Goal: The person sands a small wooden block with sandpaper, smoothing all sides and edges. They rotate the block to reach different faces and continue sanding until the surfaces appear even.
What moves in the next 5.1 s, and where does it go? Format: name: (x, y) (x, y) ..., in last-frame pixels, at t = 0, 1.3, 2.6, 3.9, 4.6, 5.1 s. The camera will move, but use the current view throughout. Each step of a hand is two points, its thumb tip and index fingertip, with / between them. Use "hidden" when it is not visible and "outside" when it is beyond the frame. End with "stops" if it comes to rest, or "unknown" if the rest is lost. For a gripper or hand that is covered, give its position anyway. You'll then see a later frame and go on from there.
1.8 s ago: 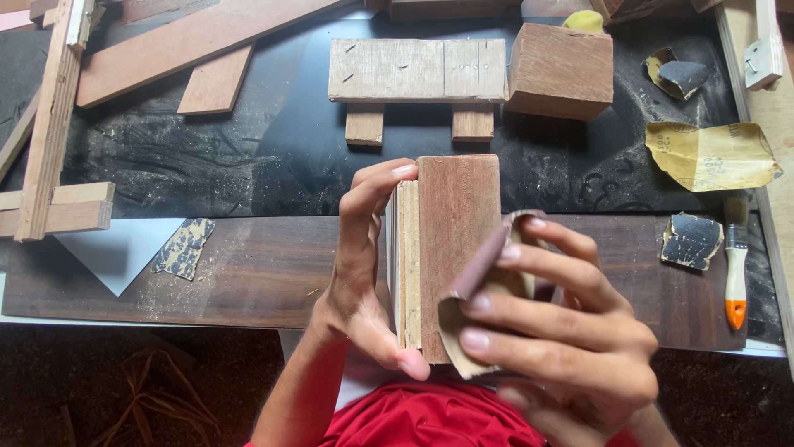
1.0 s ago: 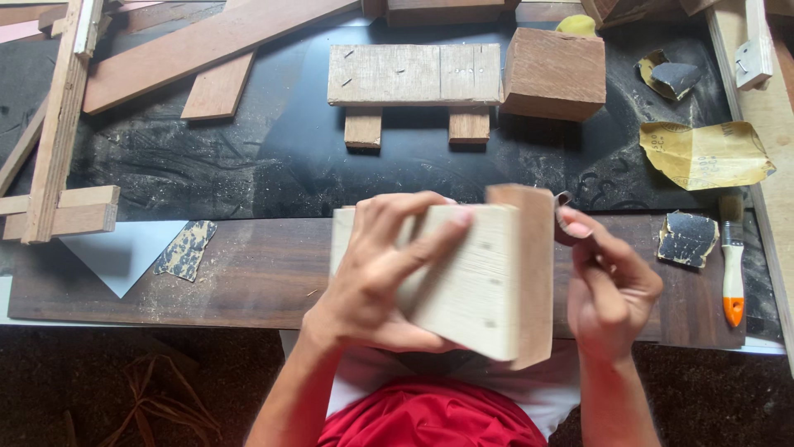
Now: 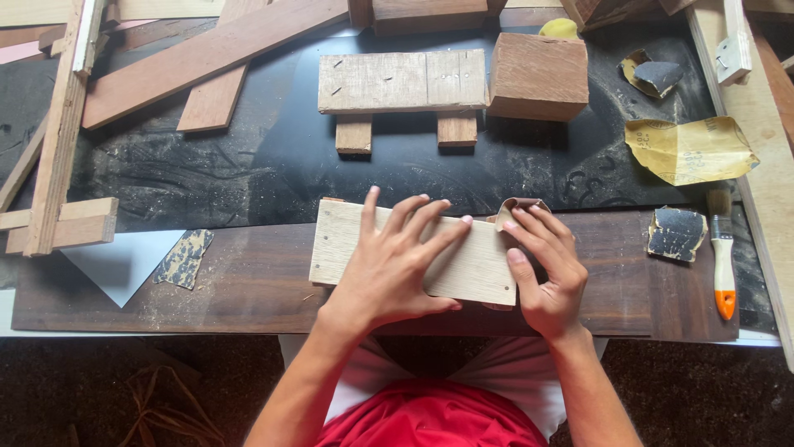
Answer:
plywood piece with two wooden block feet: (416, 253) (421, 254) (444, 255) (448, 258) (472, 202) (479, 189)
folded maroon sandpaper: (521, 214) (529, 193) (529, 193) (574, 189) (590, 170) (542, 173)
left hand: (453, 313)/(467, 221) (392, 266)/(337, 191) (376, 273)/(338, 198) (394, 305)/(345, 203) (425, 252)/(374, 152) (433, 240)/(384, 140)
right hand: (513, 250)/(509, 225) (494, 271)/(504, 217) (520, 284)/(525, 211) (565, 218)/(553, 203) (581, 188)/(570, 177) (517, 201)/(523, 165)

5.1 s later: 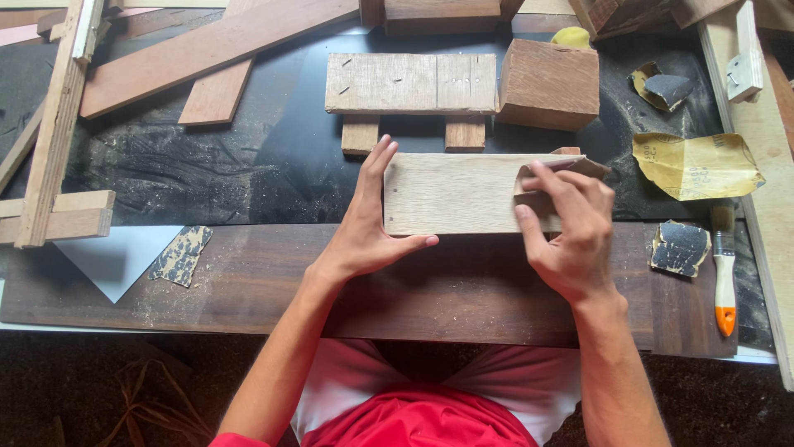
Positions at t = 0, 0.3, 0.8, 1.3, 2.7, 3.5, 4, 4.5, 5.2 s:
plywood piece with two wooden block feet: (484, 195) (486, 194) (486, 203) (503, 201) (499, 215) (508, 214) (500, 212) stops
folded maroon sandpaper: (556, 184) (557, 178) (527, 182) (509, 188) (511, 160) (408, 170) (386, 192) (392, 184) (381, 189)
left hand: (435, 244)/(390, 142) (435, 245)/(389, 144) (435, 253)/(386, 150) (426, 264)/(425, 191) (435, 263)/(396, 202) (425, 259)/(392, 203) (423, 252)/(388, 200) stops
right hand: (521, 208)/(529, 172) (521, 202)/(516, 181) (497, 208)/(486, 192) (491, 230)/(474, 212) (495, 210)/(479, 191) (415, 239)/(402, 229) (411, 261)/(396, 254) (413, 259)/(400, 251) (407, 260)/(394, 255)

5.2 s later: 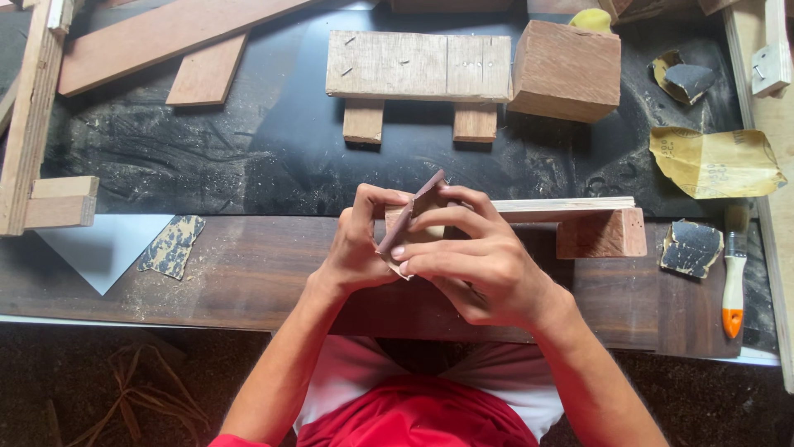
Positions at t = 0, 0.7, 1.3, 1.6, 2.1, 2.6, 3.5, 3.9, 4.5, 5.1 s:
right hand: (417, 267)/(405, 264) (417, 259)/(405, 253) (415, 266)/(396, 258) (413, 256)/(390, 238) (411, 268)/(378, 243) (401, 276)/(374, 241) (406, 261)/(377, 227) (407, 265)/(381, 235) (398, 275)/(375, 239) (397, 270)/(373, 237)

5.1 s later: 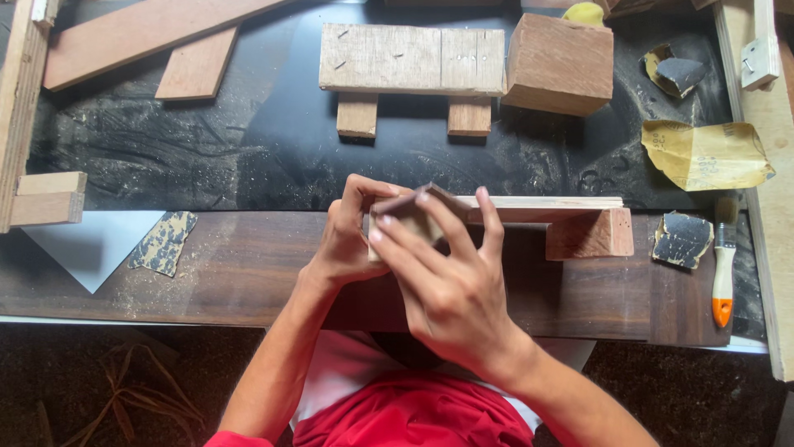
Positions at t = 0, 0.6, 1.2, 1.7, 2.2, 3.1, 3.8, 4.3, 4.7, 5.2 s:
folded maroon sandpaper: (418, 219) (412, 202) (418, 224) (417, 227) (424, 224) (416, 222) (419, 219) (422, 217) (426, 230) (425, 231)
right hand: (398, 262)/(374, 230) (393, 250)/(370, 219) (399, 273)/(374, 238) (400, 272)/(378, 240) (405, 269)/(382, 236) (399, 271)/(374, 241) (404, 262)/(381, 232) (406, 261)/(386, 233) (405, 271)/(383, 242) (405, 273)/(382, 243)

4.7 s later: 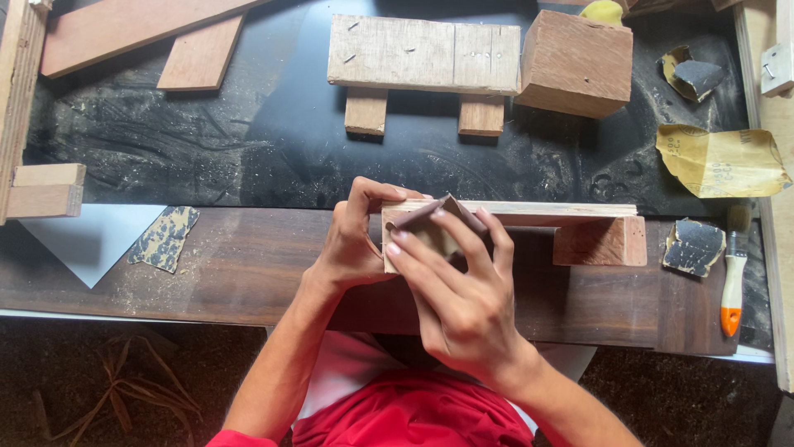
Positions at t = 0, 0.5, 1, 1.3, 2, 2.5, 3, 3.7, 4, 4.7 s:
plywood piece with two wooden block feet: (514, 216) (514, 217) (512, 216) (507, 214) (420, 213) (413, 214) (404, 205) (395, 205) stops
folded maroon sandpaper: (434, 228) (433, 230) (427, 229) (421, 221) (562, 222) (560, 224) (559, 237) (536, 214) (541, 233) (534, 223)
left hand: (429, 242)/(395, 193) (430, 243)/(395, 194) (429, 244)/(394, 193) (424, 241)/(389, 190) (369, 242)/(320, 191) (525, 267)/(504, 186) (512, 258)/(494, 193) (506, 253)/(482, 193) stops
right hand: (411, 271)/(390, 240) (411, 272)/(389, 241) (403, 268)/(384, 238) (410, 276)/(379, 243) (547, 255)/(537, 234) (539, 256)/(532, 235) (537, 270)/(525, 247) (518, 252)/(506, 228) (522, 265)/(508, 246) (526, 260)/(514, 237)

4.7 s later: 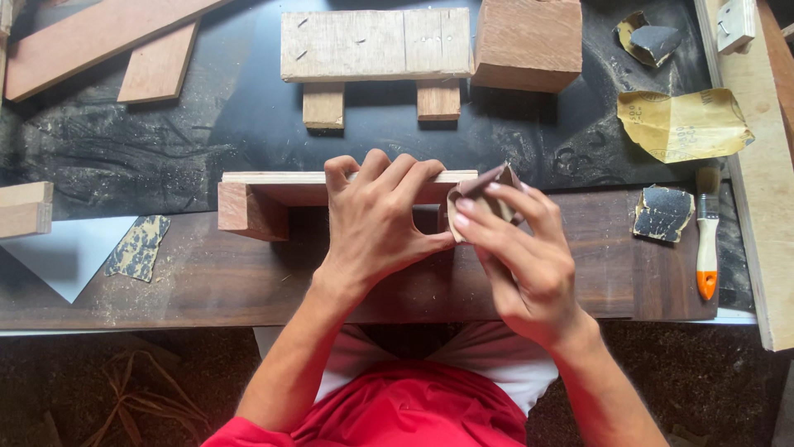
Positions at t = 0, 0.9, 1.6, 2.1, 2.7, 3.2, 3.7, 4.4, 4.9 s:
folded maroon sandpaper: (484, 200) (482, 177) (490, 204) (487, 204) (482, 189) (481, 201) (483, 213) (476, 195) (476, 189)
right hand: (482, 238)/(463, 216) (477, 218)/(462, 197) (476, 234)/(460, 212) (474, 234)/(458, 213) (479, 225)/(459, 202) (478, 235)/(460, 213) (471, 243)/(457, 222) (467, 231)/(454, 208) (467, 225)/(455, 202)

